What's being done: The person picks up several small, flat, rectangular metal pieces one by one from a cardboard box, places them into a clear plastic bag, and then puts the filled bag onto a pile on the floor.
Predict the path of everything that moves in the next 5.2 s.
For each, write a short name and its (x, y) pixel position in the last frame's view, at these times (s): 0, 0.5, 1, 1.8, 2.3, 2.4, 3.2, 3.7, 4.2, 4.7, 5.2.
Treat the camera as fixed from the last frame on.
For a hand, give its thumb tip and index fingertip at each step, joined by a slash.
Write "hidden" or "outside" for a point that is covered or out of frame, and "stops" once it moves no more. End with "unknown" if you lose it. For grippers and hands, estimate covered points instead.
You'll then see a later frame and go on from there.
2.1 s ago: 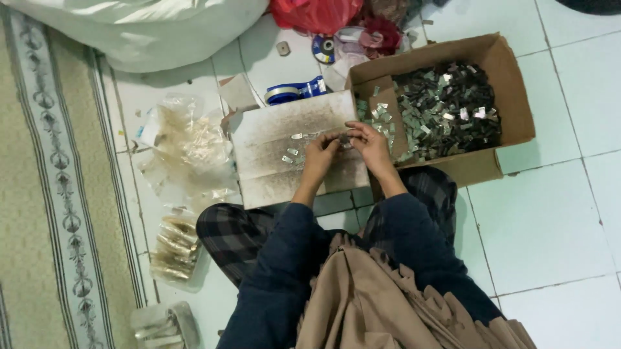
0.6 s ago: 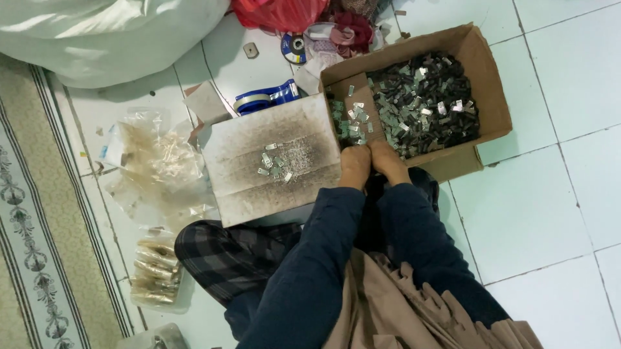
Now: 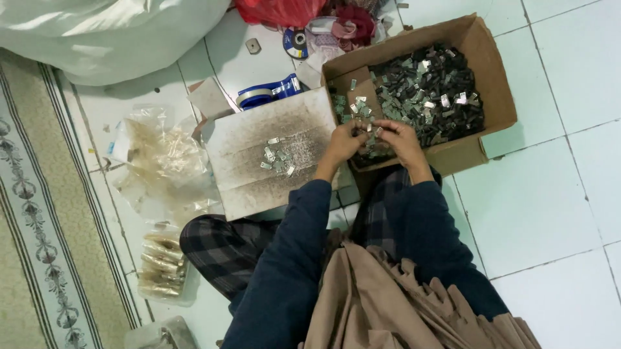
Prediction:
left hand: (369, 135)/(367, 129) (341, 143)/(338, 137) (276, 151)/(274, 137) (361, 149)/(358, 146) (360, 145)/(363, 146) (362, 137)/(365, 131) (353, 130)/(352, 121) (346, 133)/(346, 124) (278, 154)/(281, 146) (260, 170)/(265, 157) (191, 188)/(194, 174)
right hand: (375, 131)/(373, 120) (352, 137)/(349, 128) (299, 149)/(294, 144) (374, 144)/(370, 145) (373, 139)/(372, 138) (374, 131)/(370, 128) (378, 129)/(373, 117) (363, 132)/(359, 118) (288, 149)/(281, 139) (348, 140)/(342, 133) (233, 178)/(224, 174)

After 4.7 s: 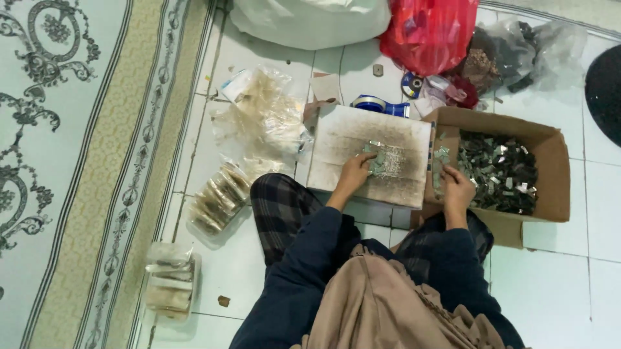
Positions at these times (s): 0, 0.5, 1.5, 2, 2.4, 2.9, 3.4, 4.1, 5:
small clear plastic bag: hidden hidden (286, 145) (282, 149) (274, 145) (310, 155) (342, 165) (366, 160) (376, 160)
left hand: (368, 162)/(375, 154) (296, 149)/(303, 140) (287, 137)/(291, 139) (279, 146)/(273, 144) (263, 138)/(259, 129) (291, 141)/(285, 128) (345, 154)/(322, 130) (352, 159)/(353, 142) (366, 148)/(365, 141)
right hand: (447, 174)/(445, 167) (338, 158)/(333, 152) (315, 171)/(309, 161) (320, 179)/(314, 168) (326, 176)/(321, 168) (330, 163)/(328, 160) (343, 172)/(348, 169) (388, 148)/(386, 142) (400, 156)/(404, 145)

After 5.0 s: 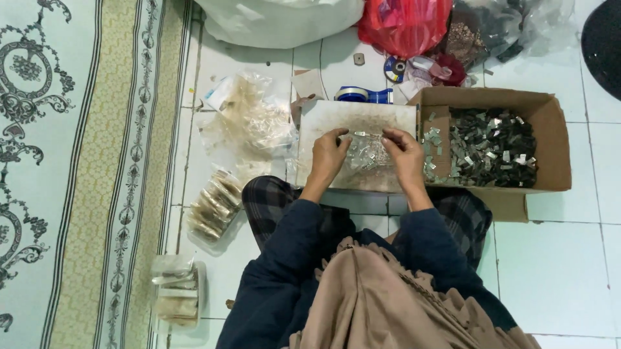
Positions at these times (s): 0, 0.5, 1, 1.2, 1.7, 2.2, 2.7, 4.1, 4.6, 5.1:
small flat metal pieces: (365, 152) (365, 152) (365, 160) (372, 156) (360, 155) (366, 155) (373, 153) (374, 156) (369, 161) (378, 164)
small clear plastic bag: (361, 148) (345, 147) (354, 150) (362, 151) (347, 147) (355, 150) (359, 147) (346, 147) (356, 154) (355, 147)
left hand: (349, 137)/(347, 130) (333, 128)/(334, 116) (345, 132)/(345, 125) (351, 133)/(350, 126) (335, 130)/(335, 125) (343, 138)/(343, 127) (347, 145)/(348, 127) (332, 145)/(332, 120) (340, 146)/(349, 137) (336, 143)/(341, 125)
right hand: (382, 141)/(385, 130) (351, 144)/(353, 127) (366, 152)/(360, 149) (386, 142)/(383, 134) (365, 138)/(361, 130) (360, 162)/(356, 157) (372, 134)/(367, 125) (356, 168)/(345, 159) (374, 153)/(370, 147) (383, 136)/(382, 122)

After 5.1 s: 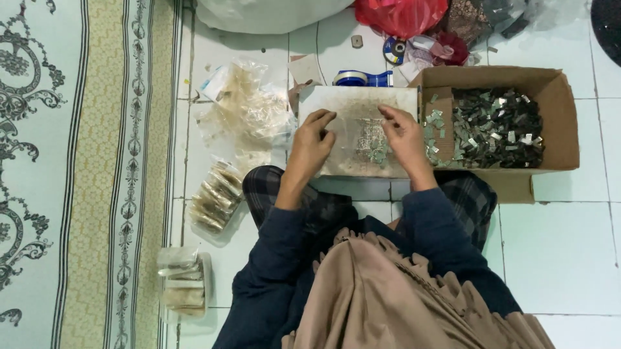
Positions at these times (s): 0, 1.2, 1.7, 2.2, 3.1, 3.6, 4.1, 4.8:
small flat metal pieces: (376, 151) (378, 137) (325, 135) (362, 143) (356, 134) (339, 133) (366, 129) (339, 125)
small clear plastic bag: (351, 135) (371, 142) (346, 131) (371, 144) (369, 134) (356, 134) (379, 131) (360, 129)
left hand: (332, 131)/(336, 112) (370, 132)/(369, 116) (328, 131)/(329, 99) (363, 139)/(365, 121) (353, 130)/(353, 110) (345, 126)/(345, 100) (366, 127)/(366, 107) (344, 118)/(344, 91)
right hand: (381, 121)/(379, 107) (383, 121)/(381, 114) (372, 155)/(373, 143) (375, 158)/(379, 146) (386, 133)/(388, 121) (380, 155)/(383, 149) (401, 118)/(400, 114) (384, 161)/(389, 151)

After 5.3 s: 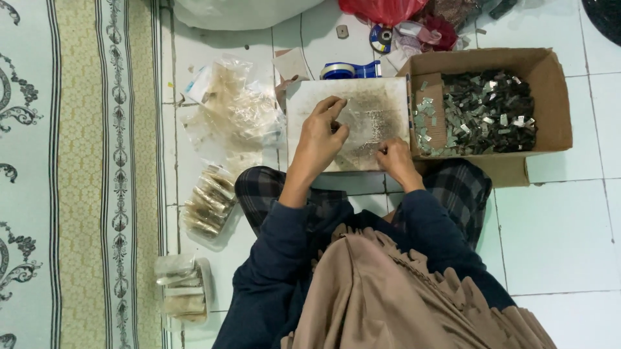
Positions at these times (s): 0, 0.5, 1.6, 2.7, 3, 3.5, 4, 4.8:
small flat metal pieces: (340, 128) (345, 107) hidden (354, 119) (354, 121) (352, 122) (354, 122) (356, 130)
small clear plastic bag: (359, 128) (354, 107) (326, 72) (357, 151) (358, 147) (355, 140) (354, 135) (358, 139)
left hand: (344, 124)/(344, 98) (348, 105)/(343, 79) (289, 106)/(281, 90) (364, 162)/(367, 139) (354, 159)/(356, 146) (358, 170)/(358, 143) (349, 162)/(353, 153) (349, 163)/(349, 152)
right hand: (375, 152)/(380, 149) (357, 98)/(359, 90) (351, 75)/(354, 72) (365, 182)/(361, 174) (368, 176)/(363, 171) (358, 144)/(366, 129) (358, 166)/(358, 151) (362, 162)/(366, 149)

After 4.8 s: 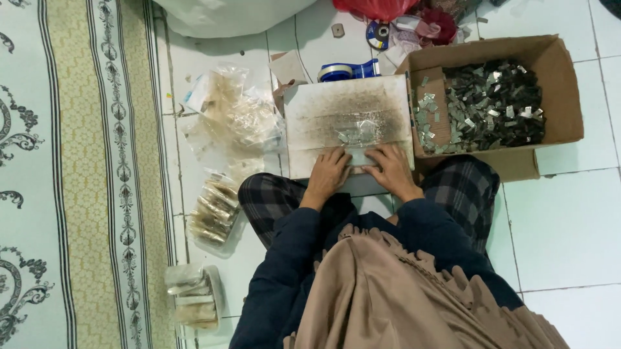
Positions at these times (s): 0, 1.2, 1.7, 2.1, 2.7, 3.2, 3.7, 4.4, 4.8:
small flat metal pieces: (356, 134) (351, 133) (352, 128) (348, 129) (345, 125) (346, 125) (345, 123) (346, 123) (343, 129)
small clear plastic bag: (358, 142) (354, 136) (354, 132) (352, 132) (349, 128) (350, 128) (349, 126) (351, 126) (345, 133)
strip of clear tape: hidden hidden hidden hidden (360, 66) (370, 51) (375, 52) (352, 74) (338, 125)
left hand: (351, 167)/(350, 156) (345, 151)/(347, 146) (344, 144)/(349, 144) (343, 144)/(345, 146) (339, 138)/(340, 143) (339, 138)/(340, 142) (337, 135)/(339, 142) (341, 138)/(340, 142) (341, 138)/(339, 144)
right hand: (363, 167)/(367, 153) (366, 145)/(371, 148) (369, 137)/(376, 136) (372, 71)/(373, 66) (365, 68)/(368, 66) (374, 50)/(370, 47) (379, 60)/(377, 51) (365, 92)/(350, 73) (356, 127)/(339, 122)

